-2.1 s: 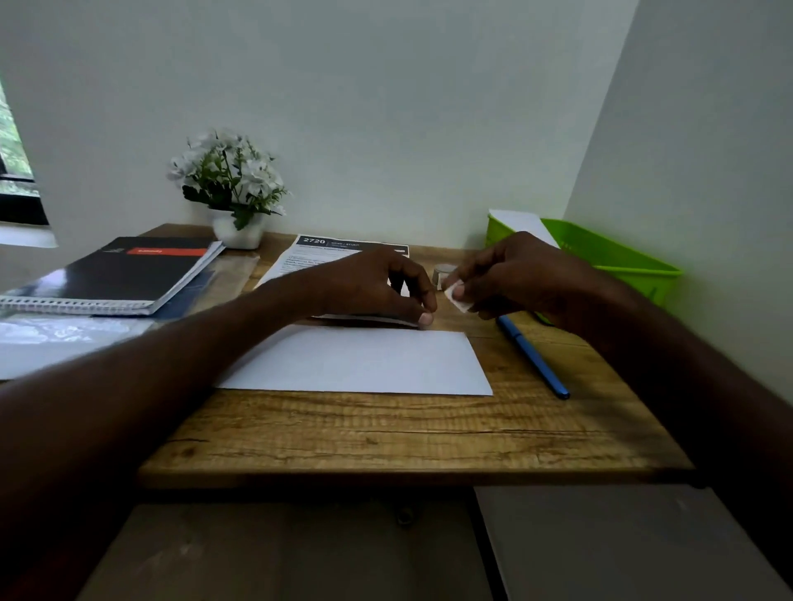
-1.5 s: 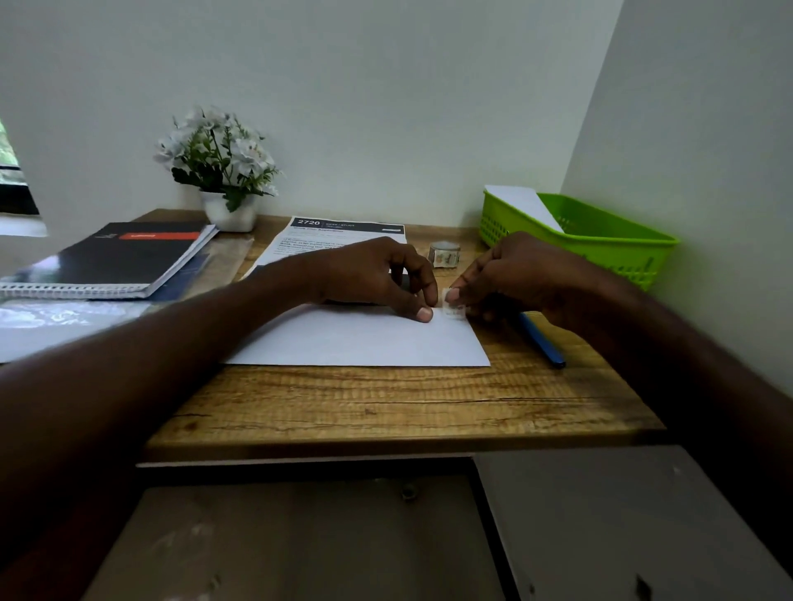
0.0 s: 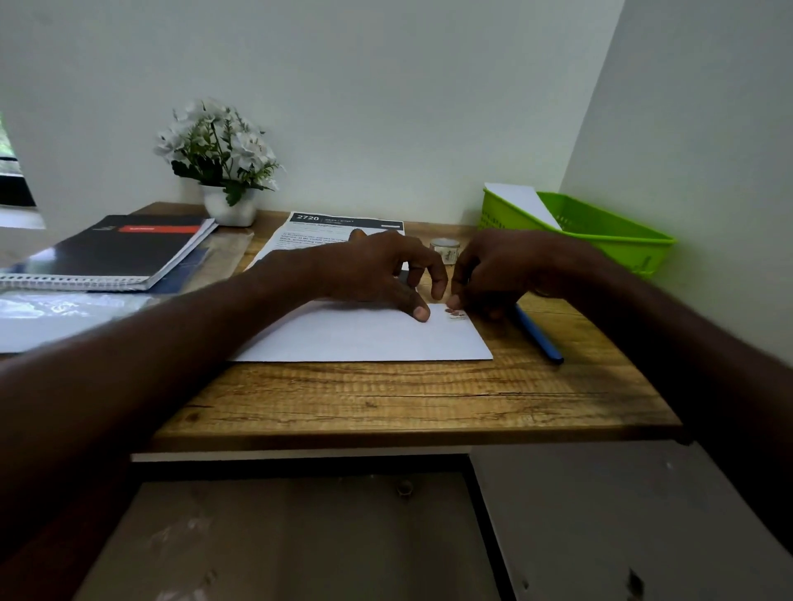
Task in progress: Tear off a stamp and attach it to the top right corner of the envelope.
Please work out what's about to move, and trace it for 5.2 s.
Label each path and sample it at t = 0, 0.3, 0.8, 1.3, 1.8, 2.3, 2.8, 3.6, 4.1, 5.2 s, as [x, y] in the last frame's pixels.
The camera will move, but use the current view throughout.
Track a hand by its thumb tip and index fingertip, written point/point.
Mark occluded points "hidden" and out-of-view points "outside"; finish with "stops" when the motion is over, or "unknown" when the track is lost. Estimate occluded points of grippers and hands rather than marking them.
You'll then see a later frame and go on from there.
left hand: [436, 314]/[441, 289] [434, 316]/[458, 289] [431, 316]/[443, 298] [430, 316]/[441, 298] [433, 315]/[444, 297] [432, 315]/[434, 301] [431, 315]/[432, 302] [433, 316]/[441, 301] [433, 306]/[420, 296] [385, 259]/[381, 260]
right hand: [450, 307]/[457, 300] [466, 286]/[460, 296] [454, 310]/[463, 304] [448, 319]/[463, 307] [448, 320]/[464, 309] [454, 296]/[461, 296] [451, 297]/[461, 298] [461, 303]/[466, 302] [451, 289]/[465, 303] [407, 341]/[415, 300]

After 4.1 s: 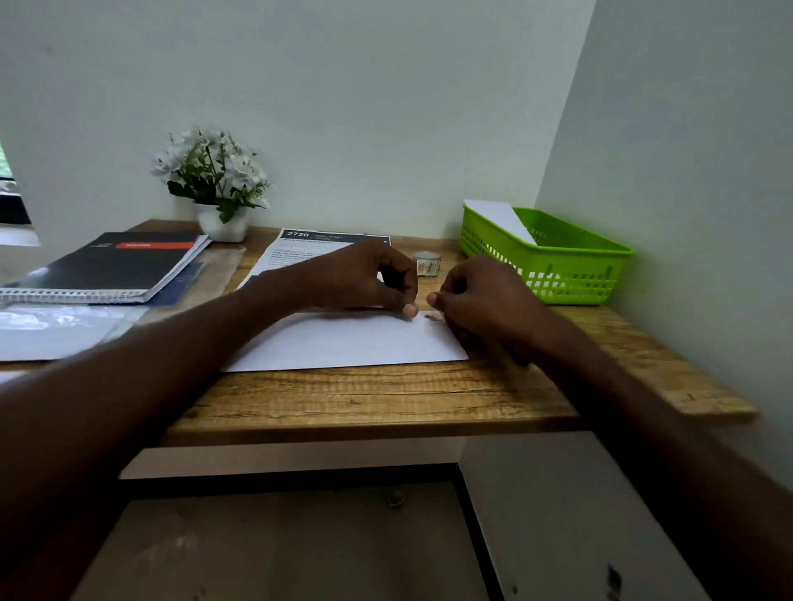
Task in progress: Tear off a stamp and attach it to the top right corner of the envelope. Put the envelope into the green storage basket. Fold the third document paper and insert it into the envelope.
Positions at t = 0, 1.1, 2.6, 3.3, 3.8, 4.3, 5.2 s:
sealed white envelope: [353, 340] [360, 339] [486, 140] [507, 232] [497, 226] [509, 227] [509, 227]
printed document sheet: [316, 258] [316, 258] [316, 258] [316, 258] [316, 258] [316, 258] [327, 272]
left hand: [414, 314]/[402, 305] [370, 271]/[366, 272] [413, 97]/[412, 78] [482, 206]/[475, 204] [497, 215]/[482, 227] [407, 197]/[396, 204] [311, 253]/[277, 239]
right hand: [431, 298]/[444, 311] [390, 346]/[398, 309] [577, 137]/[575, 131] [572, 241]/[574, 233] [528, 254]/[546, 254] [442, 186]/[445, 205] [326, 278]/[351, 267]

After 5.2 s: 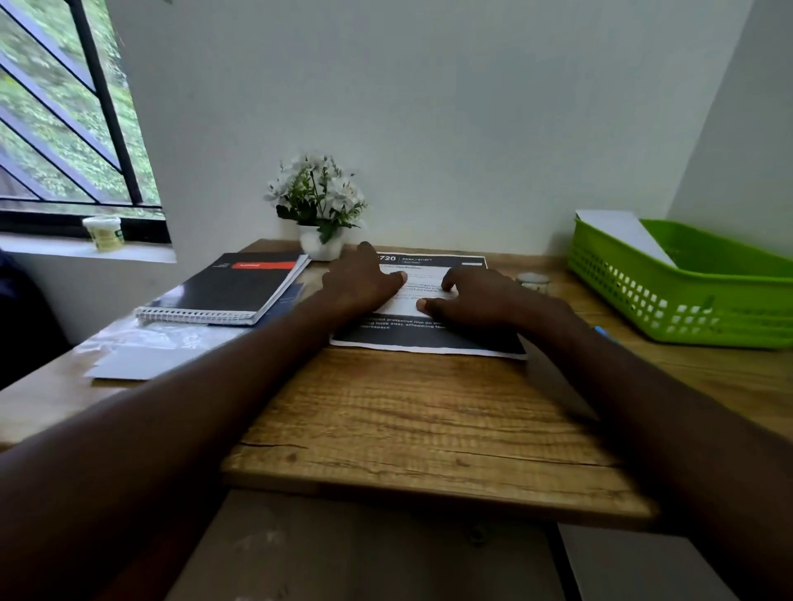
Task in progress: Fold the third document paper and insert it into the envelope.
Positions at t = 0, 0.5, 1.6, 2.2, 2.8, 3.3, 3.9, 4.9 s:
left hand: [405, 274]/[371, 259] [407, 266]/[367, 250] [389, 248]/[370, 252] [381, 218]/[384, 225] [380, 222]/[380, 219] [360, 211]/[371, 208] [390, 222]/[386, 218] [369, 202]/[362, 200]
right hand: [420, 302]/[445, 289] [426, 289]/[448, 283] [436, 288]/[435, 289] [492, 200]/[499, 220] [481, 231]/[492, 220] [514, 238]/[494, 217] [481, 211]/[482, 200] [513, 208]/[504, 215]

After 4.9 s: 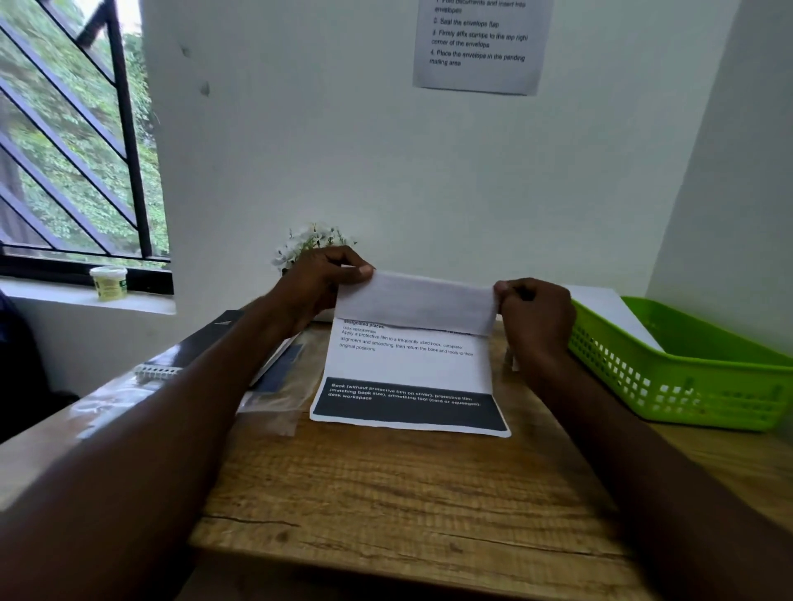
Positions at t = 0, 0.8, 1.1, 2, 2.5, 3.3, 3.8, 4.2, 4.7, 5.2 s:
printed document sheet: [413, 353] [417, 341] [417, 332] [400, 339] [419, 353] [399, 312] [422, 314] [427, 297] [409, 301] [409, 303]
left hand: [371, 275]/[364, 273] [361, 234]/[373, 263] [376, 285]/[380, 278] [374, 270]/[374, 269] [403, 278]/[405, 277] [348, 251]/[349, 251] [330, 232]/[345, 256] [372, 283]/[378, 276] [367, 276]/[366, 274] [361, 275]/[372, 266]
right hand: [502, 284]/[494, 290] [485, 276]/[484, 278] [475, 281]/[479, 287] [471, 280]/[470, 271] [440, 292]/[434, 295] [471, 259]/[468, 270] [473, 287]/[479, 284] [475, 291]/[481, 284] [491, 308]/[474, 292] [474, 305]/[474, 281]

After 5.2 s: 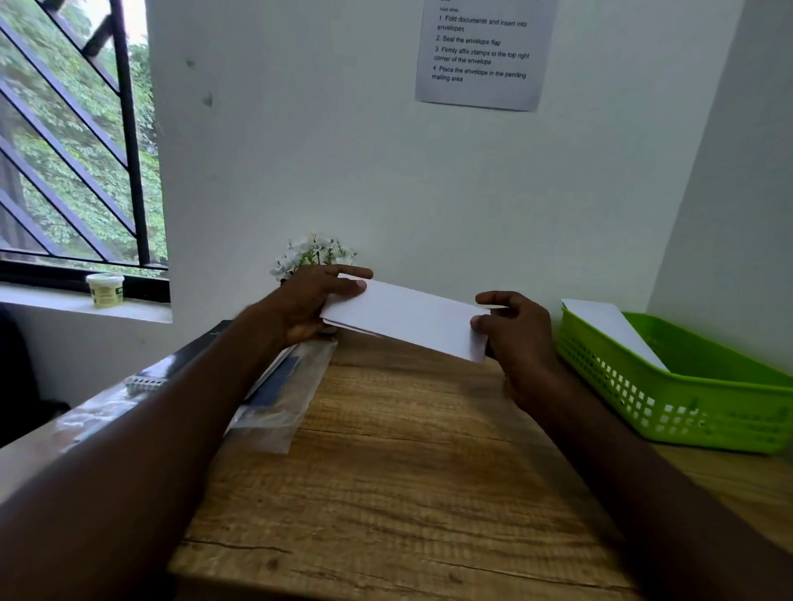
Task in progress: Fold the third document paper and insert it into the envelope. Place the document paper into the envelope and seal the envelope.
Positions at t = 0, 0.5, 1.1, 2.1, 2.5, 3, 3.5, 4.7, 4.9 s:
printed document sheet: [409, 317] [412, 323] [415, 323] [423, 377] [407, 380] [406, 380] [416, 379] stops
left hand: [361, 289]/[371, 280] [393, 275]/[402, 280] [359, 293]/[360, 295] [407, 370]/[405, 359] [399, 381]/[386, 356] [409, 389]/[395, 370] [400, 390]/[394, 381] [159, 348]/[175, 348] [164, 364]/[160, 395]
right hand: [474, 320]/[474, 297] [437, 307]/[431, 306] [495, 291]/[492, 294] [409, 372]/[407, 354] [416, 375]/[425, 355] [415, 373]/[416, 363] [414, 373]/[428, 360] [246, 391]/[258, 400] [92, 475]/[139, 442]

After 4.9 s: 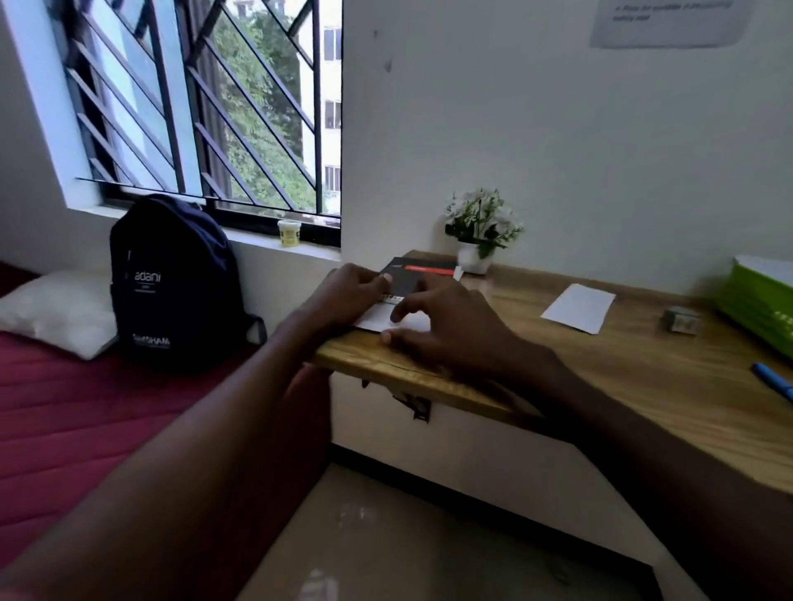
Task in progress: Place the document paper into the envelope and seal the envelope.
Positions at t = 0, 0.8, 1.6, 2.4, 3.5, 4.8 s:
printed document sheet: [579, 307] [579, 307] [579, 307] [601, 307] [628, 300] [664, 224]
white envelope with yellow flap strip: [390, 318] [398, 305] [591, 336] [517, 339] [525, 353] [535, 364]
left hand: [389, 278]/[380, 302] [381, 239]/[392, 285] [645, 201]/[638, 263] [530, 260]/[524, 260] [557, 273]/[544, 278] [583, 297]/[573, 294]
right hand: [382, 335]/[393, 324] [427, 306]/[426, 300] [664, 203]/[656, 183] [581, 305]/[599, 314] [614, 289]/[635, 269] [640, 258]/[642, 223]

